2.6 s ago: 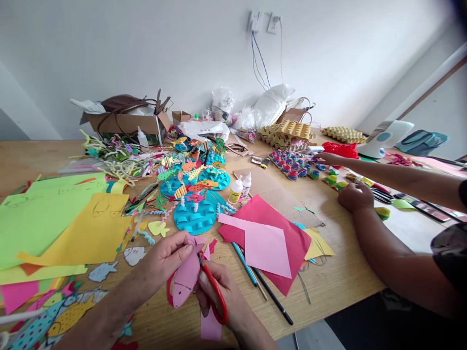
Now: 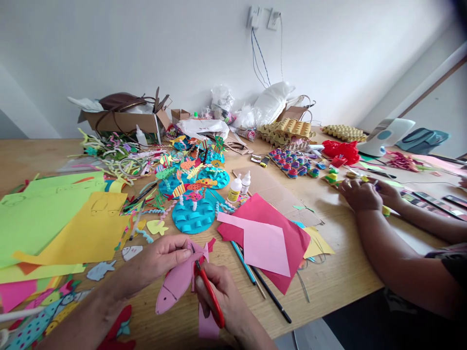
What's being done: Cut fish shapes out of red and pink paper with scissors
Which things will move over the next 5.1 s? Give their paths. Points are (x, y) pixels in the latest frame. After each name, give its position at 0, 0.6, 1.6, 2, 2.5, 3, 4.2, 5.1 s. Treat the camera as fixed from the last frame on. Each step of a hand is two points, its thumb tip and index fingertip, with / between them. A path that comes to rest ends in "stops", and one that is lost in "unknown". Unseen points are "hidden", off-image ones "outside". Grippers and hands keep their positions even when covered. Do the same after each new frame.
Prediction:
red-handled scissors: (207, 286) (206, 287) (204, 289) (203, 290) (204, 290) (209, 286) (217, 237) (211, 233)
pink paper fish cutout: (178, 280) (171, 284) (164, 289) (158, 289) (158, 288) (163, 282) (181, 244) (160, 257)
thin pink paper offcut: (204, 254) (203, 255) (202, 256) (201, 257) (202, 256) (202, 257) (197, 268) (197, 270)
left hand: (198, 251)/(196, 264) (194, 255)/(184, 265) (189, 261)/(191, 274) (186, 264)/(182, 278) (186, 268)/(191, 282) (189, 261)/(177, 269) (176, 241)/(174, 245) (165, 247)/(162, 254)
right hand: (193, 273)/(204, 295) (192, 278)/(205, 299) (190, 281)/(204, 305) (189, 286)/(204, 305) (192, 289)/(205, 304) (196, 281)/(208, 302) (199, 248)/(208, 238) (197, 241)/(204, 234)

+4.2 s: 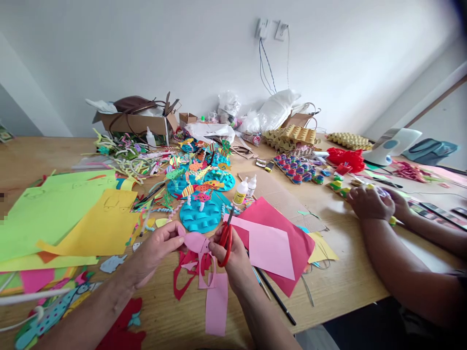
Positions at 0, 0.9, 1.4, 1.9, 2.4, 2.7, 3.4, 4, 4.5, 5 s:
red-handled scissors: (226, 236) (220, 232) (215, 238) (210, 245) (210, 247) (225, 252) (220, 275) (240, 262) (232, 262) (221, 244)
pink paper fish cutout: (193, 241) (169, 254) (97, 247) (64, 317) (89, 341) (90, 337) (95, 328) stops
small pink paper rectangle with fish drawing: (216, 304) (216, 304) (216, 304) (216, 304) (216, 304) (216, 304) (217, 316) (218, 274) (203, 264) (191, 248)
thin pink paper offcut: (207, 264) (202, 268) (195, 272) (201, 245) stops
left hand: (188, 237)/(186, 241) (177, 243)/(174, 250) (109, 238)/(113, 240) (88, 293)/(93, 295) (100, 318)/(113, 315) (155, 307)/(167, 307) (210, 326)/(224, 302) (210, 276)/(213, 282) (190, 256)/(200, 261) (192, 253)/(198, 249)
right hand: (210, 245)/(217, 236) (207, 240)/(212, 233) (203, 245)/(206, 242) (201, 247)/(204, 247) (203, 246)/(205, 245) (223, 256)/(224, 256) (226, 285)/(223, 282) (226, 274)/(234, 268) (215, 273)/(218, 267) (201, 258)/(212, 250)

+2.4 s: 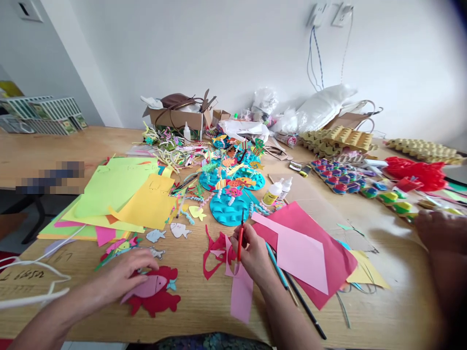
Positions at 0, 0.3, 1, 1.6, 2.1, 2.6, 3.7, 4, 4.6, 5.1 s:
red-handled scissors: (240, 239) (256, 247) (247, 268) (274, 260) (268, 256) (259, 236) (233, 259) (231, 261) (233, 261) (235, 261)
pink paper fish cutout: (147, 287) (152, 283) (168, 272) stops
small pink paper rectangle with fish drawing: (242, 295) (242, 295) (243, 303) (250, 265) (241, 251) (232, 233) (197, 215) (198, 216) (202, 217) (203, 218)
left hand: (149, 274)/(158, 275) (192, 278)/(202, 281) (234, 310)/(249, 294) (240, 266)/(243, 271) (226, 242)/(236, 248) (230, 239)/(234, 237) (215, 216)/(211, 225) (217, 217)/(211, 218) (220, 218)/(214, 218) (220, 218)/(215, 221)
right hand: (234, 237)/(235, 237) (253, 250)/(255, 251) (252, 278)/(250, 275) (258, 266)/(266, 263) (252, 262)/(253, 258) (241, 244)/(250, 240) (224, 249)/(229, 264) (220, 247)/(227, 265) (222, 245)/(225, 267) (228, 245)/(226, 269)

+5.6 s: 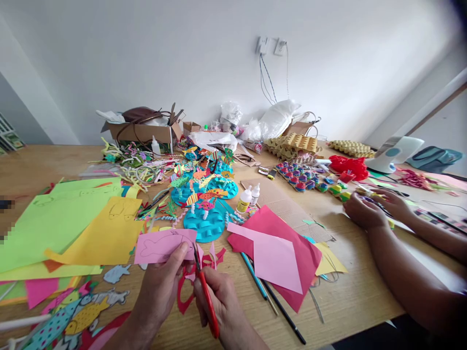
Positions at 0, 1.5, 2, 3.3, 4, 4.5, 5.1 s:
red-handled scissors: (205, 289) (209, 290) (208, 291) (210, 296) (211, 298) stops
small pink paper rectangle with fish drawing: (166, 247) (170, 249) (170, 250) (173, 251) stops
left hand: (189, 244)/(183, 249) (190, 245)/(191, 253) (194, 247)/(192, 259) (192, 253)/(191, 266) (194, 256)/(191, 271) (194, 256)/(192, 275) (194, 261)/(191, 280)
right hand: (192, 274)/(199, 303) (201, 275)/(200, 300) (198, 276)/(201, 302) (196, 286)/(203, 308) (199, 288)/(206, 309) (201, 294)/(208, 313) (202, 295)/(208, 314)

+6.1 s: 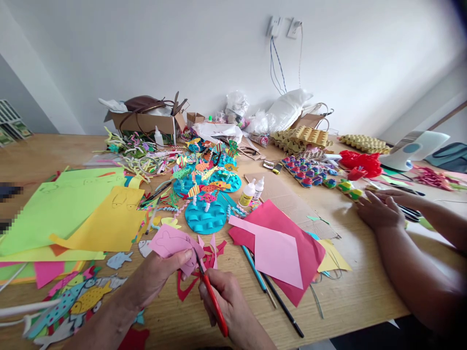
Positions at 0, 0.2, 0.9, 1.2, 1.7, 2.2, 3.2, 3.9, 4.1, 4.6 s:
small pink paper rectangle with fish drawing: (176, 247) (176, 247) (177, 248) (178, 248) (180, 249) (180, 250) (185, 254) stops
left hand: (195, 251)/(191, 272) (194, 249)/(192, 267) (193, 253)/(199, 259) (193, 251)/(201, 259) (194, 253)/(199, 260) (194, 249)/(196, 261) (199, 251)/(192, 269) (198, 250)/(193, 268) (201, 255)/(192, 269) (203, 253)/(196, 267)
right hand: (198, 285)/(206, 303) (197, 284)/(207, 304) (198, 285)/(211, 306) (199, 283)/(210, 304) (200, 283)/(210, 304) (199, 285)/(212, 302) (202, 276)/(202, 301) (201, 274)/(202, 299) stops

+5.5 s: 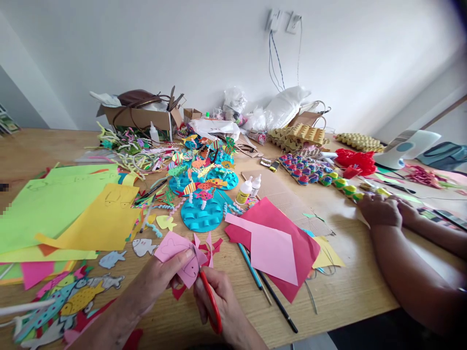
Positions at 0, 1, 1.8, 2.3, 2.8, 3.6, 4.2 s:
red-handled scissors: (207, 288) (204, 291) (203, 292) (204, 292) (205, 293) (224, 256) (222, 234)
small pink paper rectangle with fish drawing: (178, 256) (173, 260) (173, 262) (173, 264) (175, 263) (177, 270) (180, 239)
left hand: (196, 254)/(187, 271) (188, 253)/(179, 274) (187, 258)/(176, 276) (187, 260)/(175, 280) (189, 263)/(175, 276) (190, 276)/(185, 285) (176, 257)/(186, 249)
right hand: (194, 271)/(201, 300) (191, 282)/(197, 304) (191, 282)/(201, 306) (191, 284)/(204, 309) (193, 284)/(204, 309) (200, 267)/(208, 258) (201, 234)/(211, 233)

